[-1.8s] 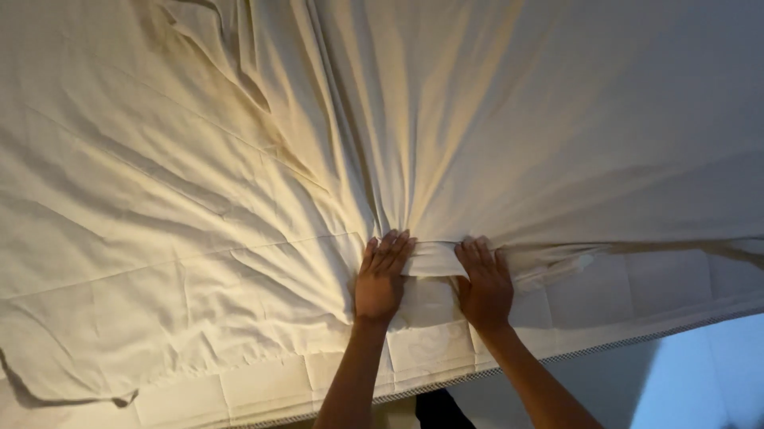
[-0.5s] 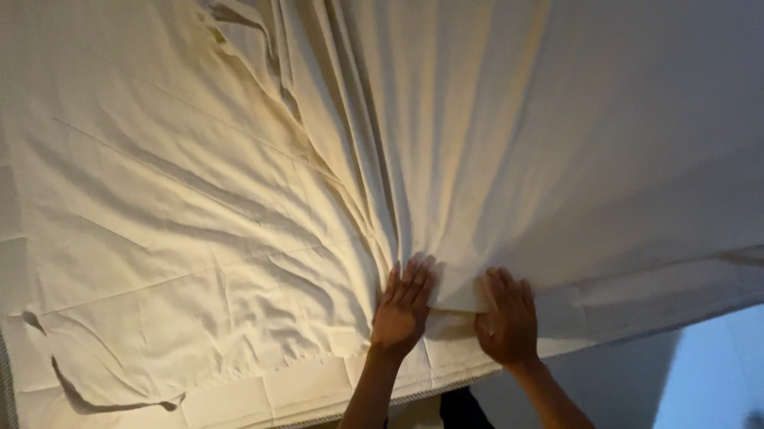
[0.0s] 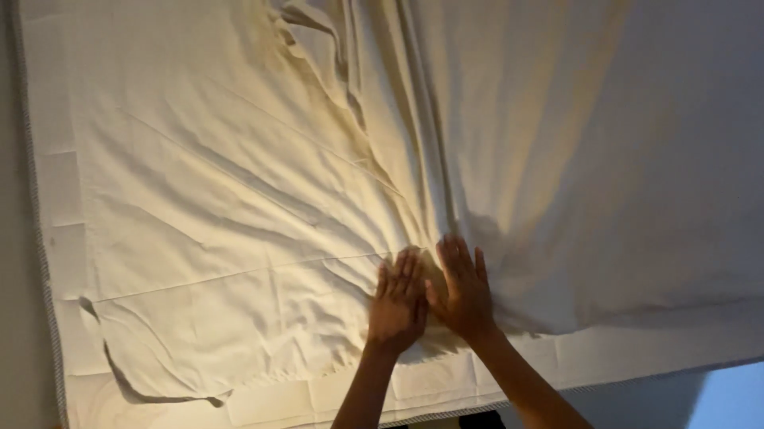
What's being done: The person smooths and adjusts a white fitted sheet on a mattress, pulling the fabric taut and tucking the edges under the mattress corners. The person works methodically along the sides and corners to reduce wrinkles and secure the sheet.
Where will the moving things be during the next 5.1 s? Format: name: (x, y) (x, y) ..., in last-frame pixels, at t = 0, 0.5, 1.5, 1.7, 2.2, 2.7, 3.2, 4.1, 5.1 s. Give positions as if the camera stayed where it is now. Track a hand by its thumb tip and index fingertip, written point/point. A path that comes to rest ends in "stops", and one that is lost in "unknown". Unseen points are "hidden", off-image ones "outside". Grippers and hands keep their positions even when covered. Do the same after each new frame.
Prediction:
white fitted sheet: (537, 167) (510, 147) (518, 130) (518, 130) (518, 130) (518, 130) (479, 19) (460, 48) (439, 75)
left hand: (423, 291)/(418, 258) (413, 297)/(408, 256) (385, 264)/(370, 226) (385, 242)/(361, 208) (394, 119)/(375, 81) (363, 31)/outside (353, 32)/outside (316, 40)/(312, 4) (316, 30)/outside
right hand: (428, 283)/(441, 243) (426, 259)/(432, 229) (420, 239)/(429, 210) (432, 221)/(437, 189) (449, 147)/(460, 116) (399, 64)/(409, 30) (370, 43)/(382, 3) (342, 66)/(348, 33) (339, 38)/(344, 11)

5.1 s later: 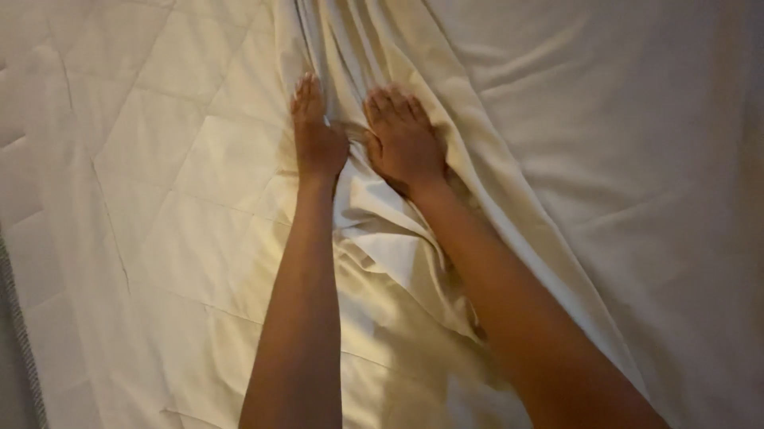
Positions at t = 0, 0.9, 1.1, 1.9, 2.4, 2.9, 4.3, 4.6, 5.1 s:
white fitted sheet: (537, 161) (522, 151) (517, 153) (525, 179) (507, 177) (511, 177) (546, 186) (567, 188) (577, 175)
left hand: (329, 122)/(311, 77) (319, 120)/(307, 81) (315, 125)/(303, 90) (306, 158)/(293, 124) (291, 166)/(277, 133) (290, 158)/(274, 134) (287, 184)/(267, 145) (374, 236)/(327, 204) (396, 219)/(377, 190)
right hand: (367, 132)/(368, 96) (367, 139)/(376, 101) (364, 144)/(376, 100) (353, 191)/(356, 142) (340, 208)/(334, 154) (343, 214)/(335, 163) (340, 229)/(336, 178) (414, 279)/(399, 226) (438, 260)/(423, 226)

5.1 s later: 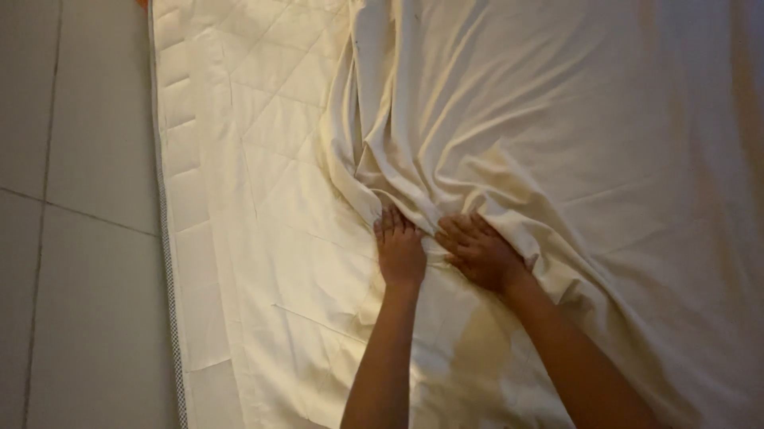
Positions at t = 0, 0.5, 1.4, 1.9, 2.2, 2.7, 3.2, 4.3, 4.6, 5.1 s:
white fitted sheet: (555, 191) (558, 182) (611, 166) (653, 200) (661, 214) (660, 197) (653, 175) (671, 147) (619, 146) (608, 182)
left hand: (418, 230)/(404, 209) (409, 248)/(401, 231) (439, 253)/(418, 219) (549, 307)/(548, 263) (544, 333)/(545, 304) (534, 333)/(541, 299) (545, 313)/(521, 261) (531, 315)/(531, 253) (532, 340)/(526, 276) (525, 346)/(523, 281)
right hand: (450, 262)/(438, 233) (438, 268)/(421, 246) (491, 280)/(480, 239) (587, 304)/(590, 259) (590, 332)/(580, 301) (591, 332)/(578, 296) (581, 308)/(577, 267) (592, 319)/(582, 272) (591, 331)/(581, 286) (579, 338)/(570, 297)

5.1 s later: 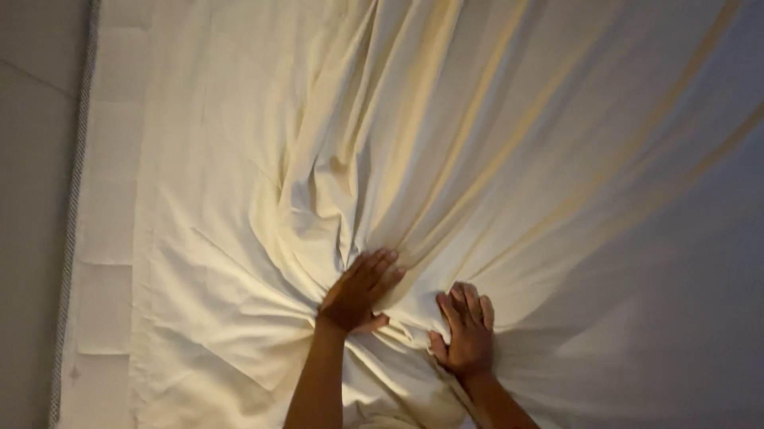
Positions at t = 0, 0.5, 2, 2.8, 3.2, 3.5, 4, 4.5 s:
white fitted sheet: (531, 203) (532, 254) (526, 278) (504, 287) (521, 301) (525, 298) (519, 294) (535, 283)
left hand: (383, 322)/(401, 269) (374, 309)/(393, 266) (357, 296)/(368, 261) (328, 402)/(325, 356) (322, 406)/(318, 365) (344, 342)/(334, 306) (338, 319)/(344, 278) (330, 318)/(335, 278)
right hand: (430, 331)/(442, 295) (418, 332)/(444, 298) (395, 347)/(428, 308) (377, 410)/(393, 383) outside/(379, 396) (396, 378)/(421, 353) (413, 389)/(439, 363) (405, 399)/(430, 366)

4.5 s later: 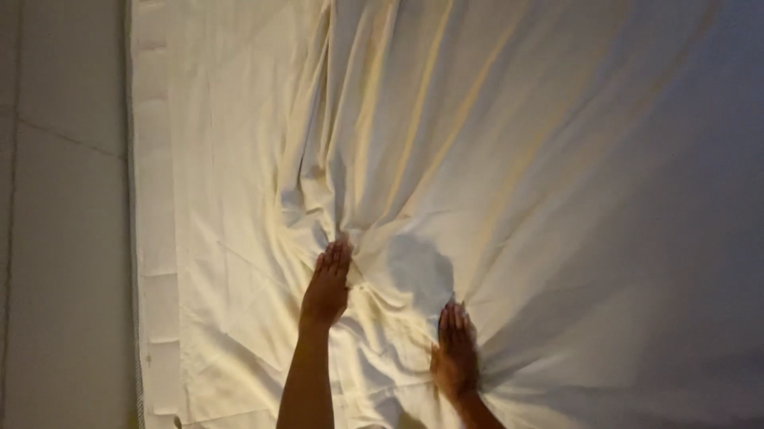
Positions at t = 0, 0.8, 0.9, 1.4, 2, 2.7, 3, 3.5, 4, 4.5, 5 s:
white fitted sheet: (525, 203) (587, 151) (581, 163) (587, 182) (597, 186) (594, 186) (584, 186) (581, 185) (555, 186) (477, 214) (438, 242)
left hand: (349, 284)/(344, 245) (410, 152)/(422, 120) (418, 151)/(432, 120) (457, 154)/(453, 117) (480, 147)/(471, 114) (493, 181)/(484, 146) (489, 187)/(482, 153) (488, 177)/(487, 147) (424, 213)/(426, 191) (361, 264)/(363, 248) (319, 300)/(321, 279)
right hand: (434, 344)/(449, 306) (511, 246)/(533, 218) (514, 246)/(537, 218) (520, 235)/(548, 216) (541, 233)/(569, 214) (497, 223)/(521, 192) (496, 230)/(518, 203) (507, 227)/(518, 199) (461, 257)/(458, 232) (401, 297)/(394, 275) (365, 330)/(358, 310)

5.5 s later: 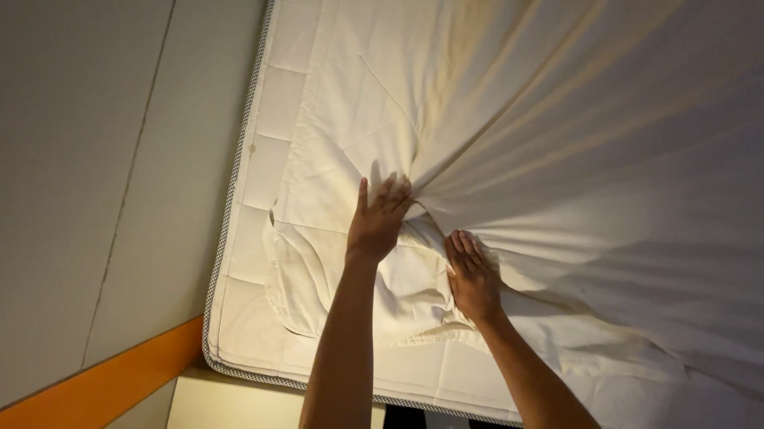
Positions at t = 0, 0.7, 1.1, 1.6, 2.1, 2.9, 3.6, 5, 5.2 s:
white fitted sheet: (585, 191) (560, 192) (581, 201) (619, 214) (661, 224) (682, 226) (668, 254) (699, 244) (713, 238)
left hand: (398, 215)/(410, 193) (342, 252)/(358, 223) (336, 251)/(354, 220) (337, 261)/(332, 229) (475, 319)/(476, 269) (482, 338)/(506, 319) (464, 387)/(491, 364) (538, 389)/(576, 372) (546, 394)/(588, 379)
right hand: (448, 266)/(449, 239) (401, 303)/(395, 278) (397, 308)/(392, 280) (391, 314)/(390, 281) (523, 331)/(564, 282) (559, 360)/(548, 347) (539, 419)/(536, 388) (653, 405)/(631, 369) (638, 417)/(620, 388)

